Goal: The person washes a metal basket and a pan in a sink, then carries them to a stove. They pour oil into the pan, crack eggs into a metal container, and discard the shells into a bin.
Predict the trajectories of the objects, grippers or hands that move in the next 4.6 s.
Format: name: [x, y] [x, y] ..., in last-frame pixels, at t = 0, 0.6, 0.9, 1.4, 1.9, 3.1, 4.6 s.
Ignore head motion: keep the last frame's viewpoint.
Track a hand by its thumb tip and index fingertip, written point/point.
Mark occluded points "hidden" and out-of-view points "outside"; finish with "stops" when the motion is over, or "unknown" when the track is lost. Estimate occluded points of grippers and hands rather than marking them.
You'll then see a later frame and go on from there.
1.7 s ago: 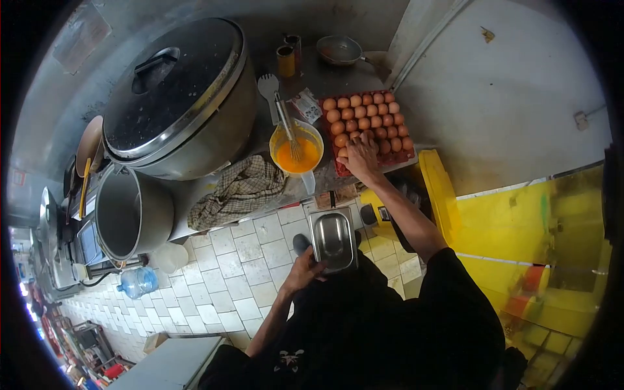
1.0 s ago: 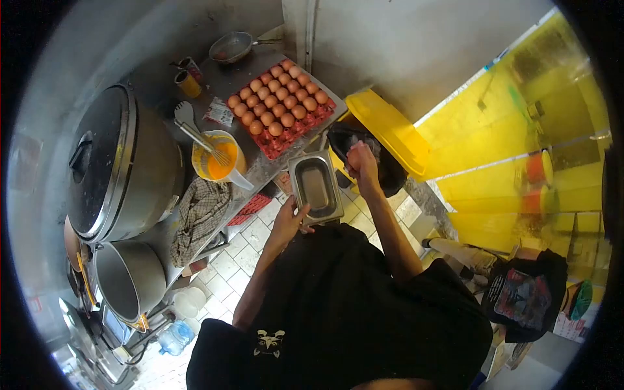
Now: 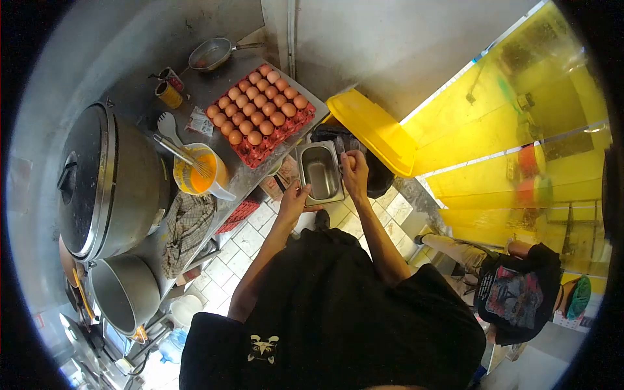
small rectangular steel container: [320, 172] [326, 168] [320, 171] [314, 172] [281, 176] [219, 178] [270, 178]
brown egg: [350, 161] [317, 155] [313, 155] [307, 149] hidden hidden hidden
brown egg: [254, 137] [254, 137] [254, 137] [254, 137] [254, 137] [249, 159] [256, 161]
left hand: [308, 186]/[311, 186] [316, 176]/[318, 177] [311, 179]/[313, 181] [301, 180]/[305, 181] [266, 192]/[272, 189] [210, 199]/[219, 193] [257, 189]/[265, 191]
right hand: [343, 156]/[346, 156] [317, 160]/[319, 150] [309, 164]/[314, 153] [306, 157]/[303, 139] [322, 141]/[327, 125] [253, 144]/[249, 149] [258, 173]/[256, 151]

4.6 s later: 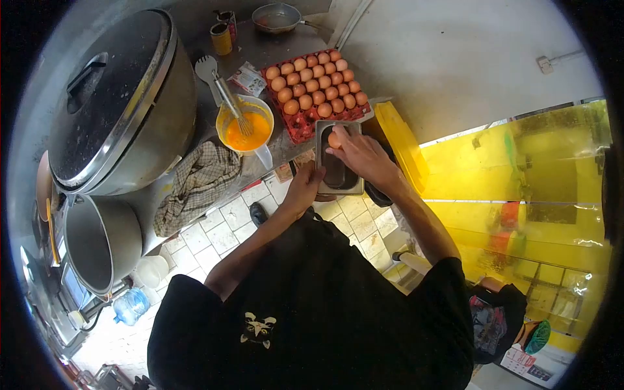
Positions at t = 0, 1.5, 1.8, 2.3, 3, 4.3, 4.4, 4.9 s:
small rectangular steel container: [338, 160] [267, 138] [274, 141] [294, 145] [307, 156] [262, 137] [270, 138] [282, 143]
brown egg: [325, 110] [325, 109] [326, 117] [342, 128] [290, 134] hidden hidden hidden
brown egg: [337, 105] [337, 105] [337, 105] [337, 105] [337, 105] [337, 105] [337, 105] [325, 134]
left hand: [324, 166]/[326, 170] [239, 169]/[252, 161] [257, 162]/[268, 157] [277, 165]/[286, 162] [291, 167]/[297, 168] [242, 168]/[256, 157] [242, 168]/[256, 160] [265, 163]/[275, 159]
right hand: [334, 152]/[340, 131] [319, 106]/[330, 95] [337, 99]/[322, 105] [330, 115]/[331, 115] [289, 149]/[295, 125] [330, 108]/[340, 93] [333, 107]/[342, 93] [329, 115]/[324, 116]

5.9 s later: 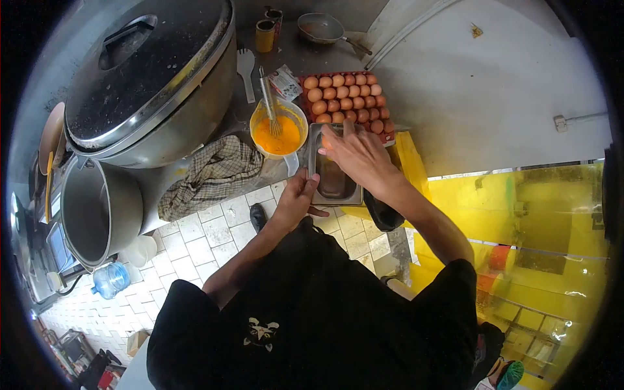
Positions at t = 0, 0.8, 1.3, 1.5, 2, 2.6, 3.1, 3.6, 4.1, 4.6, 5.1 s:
small rectangular steel container: [334, 168] [304, 148] [290, 143] [301, 148] [313, 152] [322, 158] [321, 160] [306, 148] [296, 146] [315, 151] [314, 152]
brown egg: [377, 127] [377, 127] [379, 124] [380, 129] [346, 144] [316, 135] [311, 130] hidden hidden hidden hidden
brown egg: [389, 126] [389, 126] [389, 126] [389, 126] [389, 126] [389, 126] [389, 126] [389, 126] [391, 123] [363, 144] [366, 139]
left hand: [317, 176]/[321, 179] [277, 163]/[287, 162] [267, 168]/[280, 158] [270, 167]/[281, 165] [296, 170]/[303, 166] [304, 169]/[309, 165] [302, 166]/[308, 162] [277, 162]/[285, 161] [266, 171]/[277, 164] [296, 168]/[303, 164] [296, 167]/[302, 164]
right hand: [327, 149]/[334, 129] [383, 160]/[395, 153] [375, 126]/[386, 118] [389, 124]/[382, 123] [354, 133]/[350, 135] [314, 149]/[319, 127] [312, 143]/[313, 117] [384, 162]/[400, 156] [385, 122]/[393, 118] [356, 135]/[356, 134] [356, 131]/[358, 130]

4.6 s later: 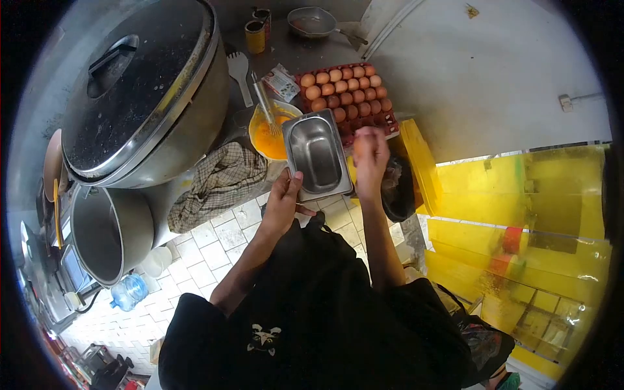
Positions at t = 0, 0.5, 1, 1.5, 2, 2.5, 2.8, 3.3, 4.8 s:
small rectangular steel container: [317, 154] [316, 155] [315, 157] [314, 158] [312, 149] [303, 149] [298, 149] [311, 149] [308, 155]
brown egg: [365, 145] [363, 142] [291, 144] [280, 137] [356, 119] hidden hidden hidden hidden
brown egg: [324, 117] [324, 117] [324, 117] [324, 117] [324, 117] [324, 117] [321, 115] [343, 138] [292, 127]
left hand: [299, 174]/[306, 168] [299, 173]/[305, 168] [298, 170]/[305, 168] [298, 169]/[304, 166] [292, 166]/[300, 165] [271, 171]/[286, 164] [271, 177]/[283, 169] [291, 168]/[300, 167] [290, 167]/[297, 168]
right hand: [357, 135]/[357, 134] [356, 131]/[359, 130] [304, 154]/[308, 132] [295, 145]/[299, 114] [356, 132]/[365, 110] [349, 122]/[354, 111] [319, 119]/[325, 107] [359, 123]/[350, 127] [304, 136]/[300, 112]

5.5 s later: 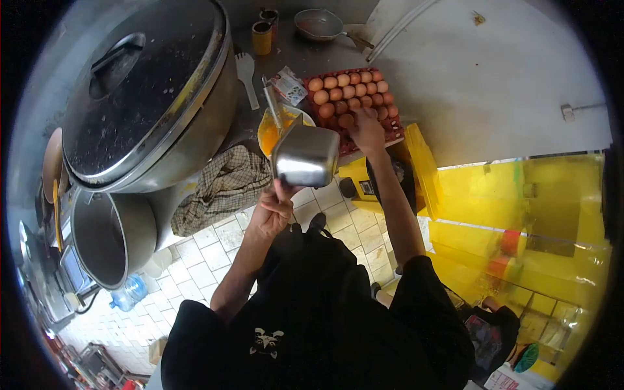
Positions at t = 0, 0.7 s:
brown egg: [346, 121] [366, 122]
left hand: [277, 179]/[293, 172] [288, 170]/[299, 172]
right hand: [352, 123]/[359, 111] [364, 129]/[373, 113]

